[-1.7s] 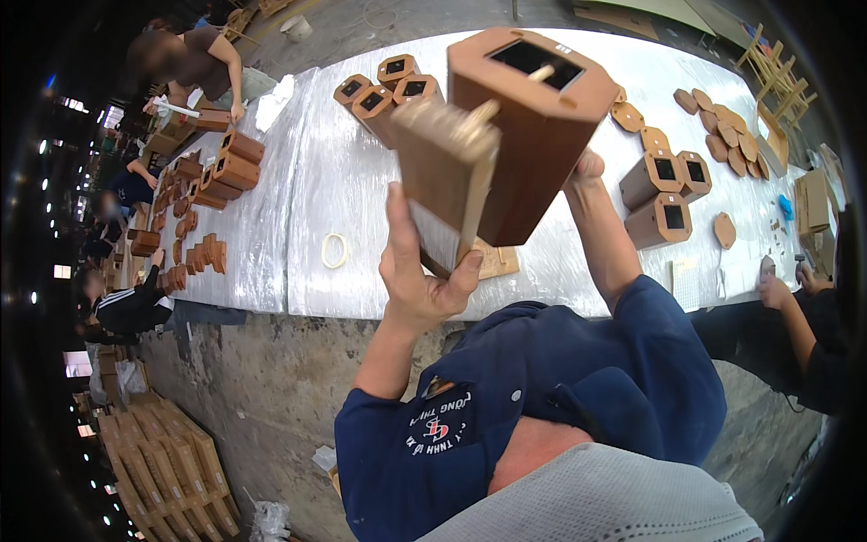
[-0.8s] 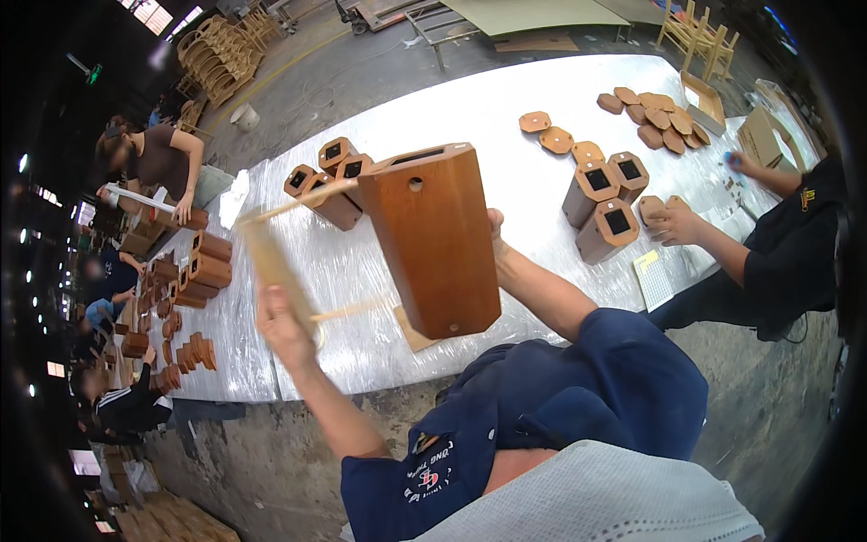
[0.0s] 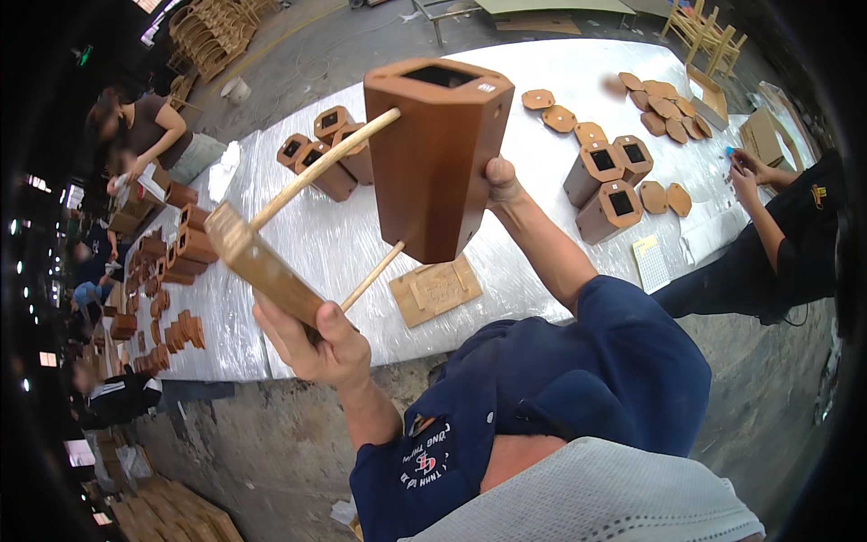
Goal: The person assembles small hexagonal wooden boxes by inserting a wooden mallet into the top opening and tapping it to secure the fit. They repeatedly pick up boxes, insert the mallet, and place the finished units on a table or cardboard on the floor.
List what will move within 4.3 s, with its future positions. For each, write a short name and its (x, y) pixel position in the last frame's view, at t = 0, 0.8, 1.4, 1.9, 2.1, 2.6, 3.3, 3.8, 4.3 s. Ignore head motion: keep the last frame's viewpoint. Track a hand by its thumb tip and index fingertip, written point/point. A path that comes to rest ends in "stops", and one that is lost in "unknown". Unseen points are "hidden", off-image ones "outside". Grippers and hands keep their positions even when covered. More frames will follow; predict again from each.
brown octagonal wooden box: (435, 156) (426, 186) (452, 152) (460, 135) (455, 133) (479, 145) (490, 195) (458, 183) (419, 205)
wooden mallet block with two dowels: (268, 271) (363, 235) (317, 317) (343, 307) stops
left hand: (328, 298)/(246, 278) (417, 267)/(347, 240) (322, 320)/(308, 320) (355, 305)/(347, 309) (353, 307)/(349, 312) (359, 307)/(348, 310) (451, 282)/(419, 234) (467, 287)/(432, 233) (447, 271)/(434, 243)
right hand: (486, 168)/(425, 121) (460, 241)/(417, 148) (487, 124)/(445, 129) (494, 88)/(443, 86) (485, 96)/(433, 92) (488, 116)/(436, 105) (538, 224)/(489, 173) (482, 250)/(477, 128) (432, 273)/(460, 152)

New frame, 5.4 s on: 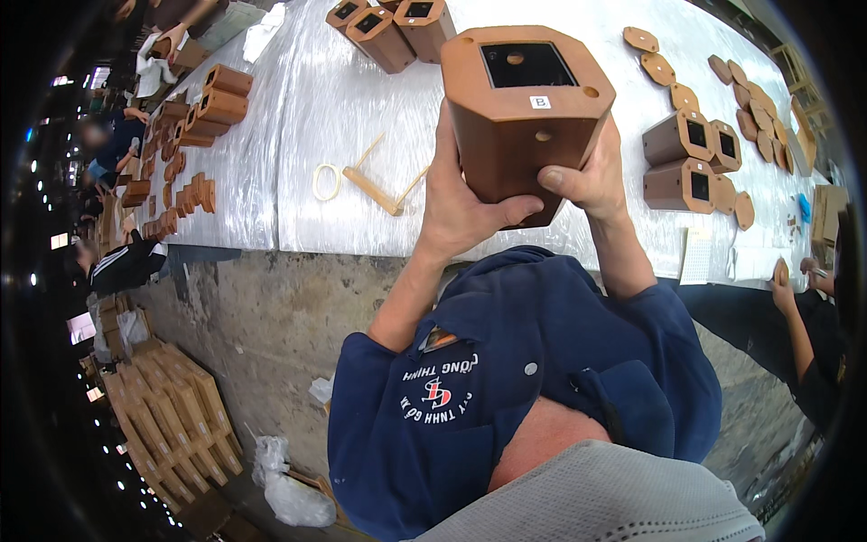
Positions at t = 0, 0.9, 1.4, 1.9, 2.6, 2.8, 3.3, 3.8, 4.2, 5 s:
brown octagonal wooden box: (524, 119) (447, 127) (333, 61) stops
brown octagonal wooden box: (680, 186) (680, 186) (680, 181) (674, 181) (468, 174) (474, 175) (479, 177) (484, 178) (479, 176) (482, 169)
wooden mallet block with two dowels: (373, 191) (373, 191) (373, 191) (364, 175) (364, 191) stops
left hand: (547, 204)/(471, 99) (454, 131)/(401, 87) (341, 53)/(299, 56) (390, 173)/(360, 164) (372, 229)/(361, 223) (447, 231)/(437, 215) (478, 220)/(475, 201) (475, 219)/(433, 156) (489, 204)/(477, 152) (480, 203)/(498, 149)
right hand: (537, 170)/(552, 67) (505, 148)/(510, 88) (687, 179)/(713, 179) (678, 182)/(693, 180) (496, 190)/(487, 169) (503, 190)/(492, 168) (498, 191)/(495, 177) (526, 145)/(506, 148) (520, 200)/(529, 174) (520, 209)/(527, 181)

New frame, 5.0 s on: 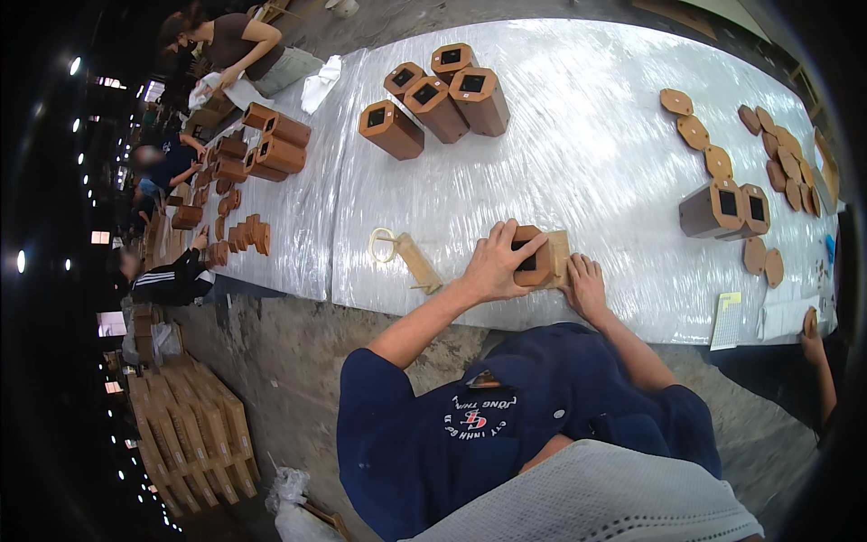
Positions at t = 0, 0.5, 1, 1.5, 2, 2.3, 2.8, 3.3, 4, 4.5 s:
brown octagonal wooden box: (530, 256) (533, 261) (538, 213) (603, 172) (662, 137) (662, 143) (697, 172) (713, 213) (714, 252) (693, 244)
wooden mallet block with two dowels: (417, 263) (417, 263) (417, 263) (417, 263) (412, 256) (407, 254) (453, 237) (354, 216) (468, 228) (490, 396)
left hand: (526, 288)/(545, 238) (538, 290)/(551, 245) (476, 224)/(506, 197) (545, 293)/(558, 240) (454, 265)/(434, 248) (435, 266)/(415, 251) (453, 259)/(434, 228) (330, 268)/(388, 188) (496, 404)/(546, 209) (519, 414)/(529, 291)
right hand: (563, 287)/(570, 260) (559, 287)/(567, 265) (553, 291)/(558, 228) (668, 178)/(614, 146) (700, 137)/(645, 99) (711, 143)/(653, 101) (726, 171)/(669, 124) (774, 240)/(734, 171) (762, 301)/(747, 218) (714, 286)/(709, 205)

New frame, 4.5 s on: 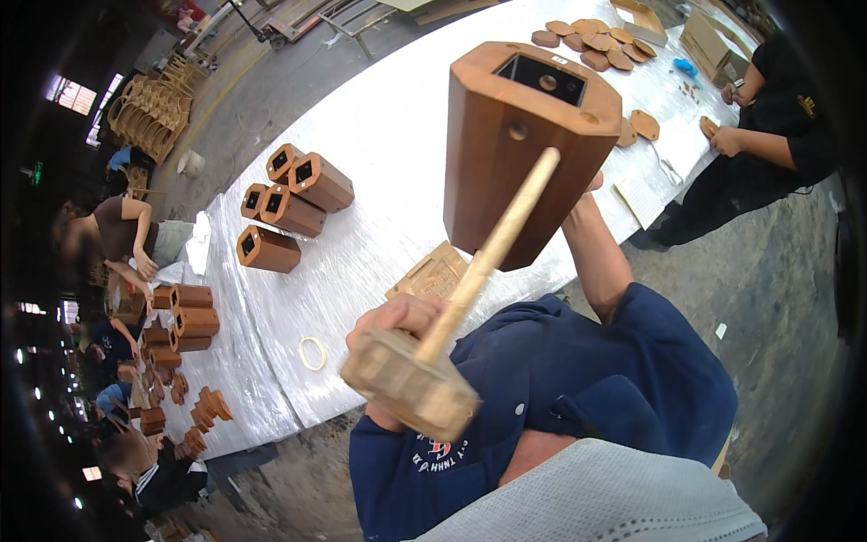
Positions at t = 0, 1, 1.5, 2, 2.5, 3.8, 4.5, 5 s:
brown octagonal wooden box: (526, 152) (409, 203) (418, 233) (427, 203) (444, 180) (437, 178) (459, 141) (455, 151)
wooden mallet block with two dowels: (410, 383) (331, 290) (316, 267) (228, 368) (267, 362) (238, 387) (361, 337) (358, 331)
left hand: (448, 383)/(371, 270) (415, 302)/(343, 269) (343, 287)/(320, 239) (243, 383)/(204, 355) (338, 383)/(258, 362) (279, 384)/(220, 385) (358, 334)/(352, 330) (355, 324)/(337, 324)
right hand: (566, 162)/(520, 115) (474, 276)/(419, 152) (491, 220)/(412, 183) (507, 178)/(425, 169) (482, 234)/(425, 166) (472, 176)/(426, 122) (482, 99)/(448, 99) (508, 105)/(465, 99)

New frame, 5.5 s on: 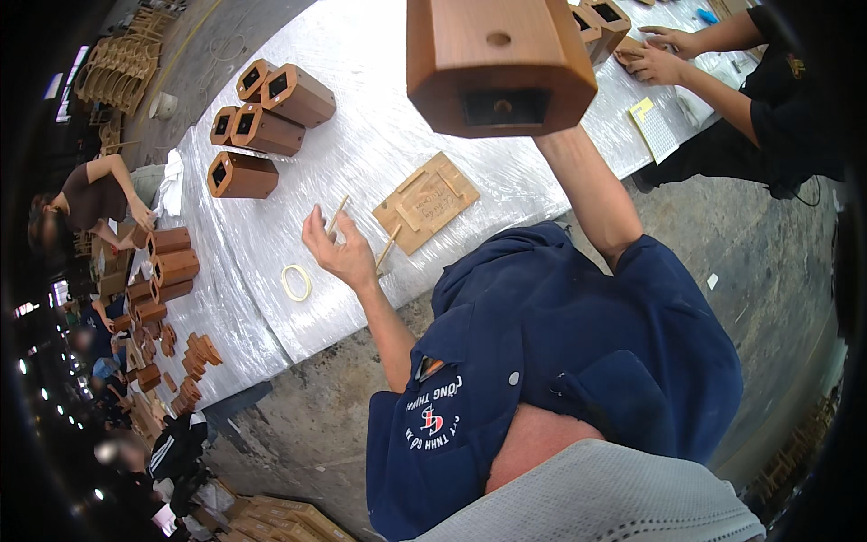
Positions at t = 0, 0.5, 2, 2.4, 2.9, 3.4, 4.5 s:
brown octagonal wooden box: (497, 65) (511, 107) (469, 177) (478, 173) (451, 196) (440, 183) (416, 208)
left hand: (346, 215)/(321, 205) (533, 246)/(426, 111) (471, 273)/(357, 149) (470, 245)/(386, 159) (470, 238)/(398, 152) (458, 236)/(358, 140) (346, 247)/(317, 132)
right hand: (545, 19)/outside (581, 93)/(510, 33) (486, 226)/(439, 113) (487, 147)/(461, 112) (472, 241)/(446, 146) (459, 211)/(430, 120) (439, 281)/(436, 144)

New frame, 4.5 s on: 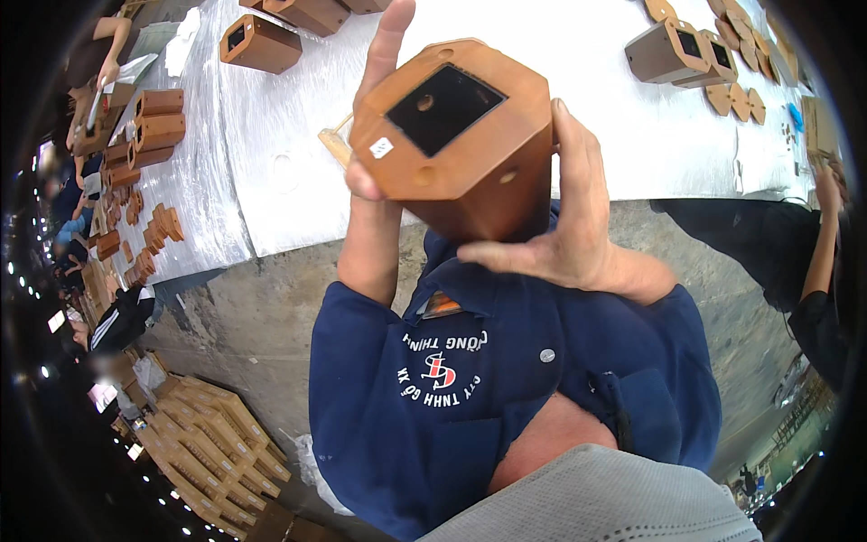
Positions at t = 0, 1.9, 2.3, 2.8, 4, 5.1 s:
brown octagonal wooden box: (458, 138) (301, 59) stops
brown octagonal wooden box: (667, 51) (633, 67) (453, 118) (437, 135) (456, 141) (485, 123)
wooden mallet block with two dowels: (335, 146) (350, 148) (330, 165) stops
left hand: (401, 174)/(394, 10) (367, 144)/(332, 134) (300, 184)/(291, 180) (415, 164)/(406, 151) (460, 160)/(444, 95) (482, 158)/(502, 102)
right hand: (472, 239)/(559, 94) (643, 66)/(660, 69) (476, 141)/(481, 116) (468, 163)/(469, 141) (495, 124)/(502, 100) (504, 158)/(501, 139)

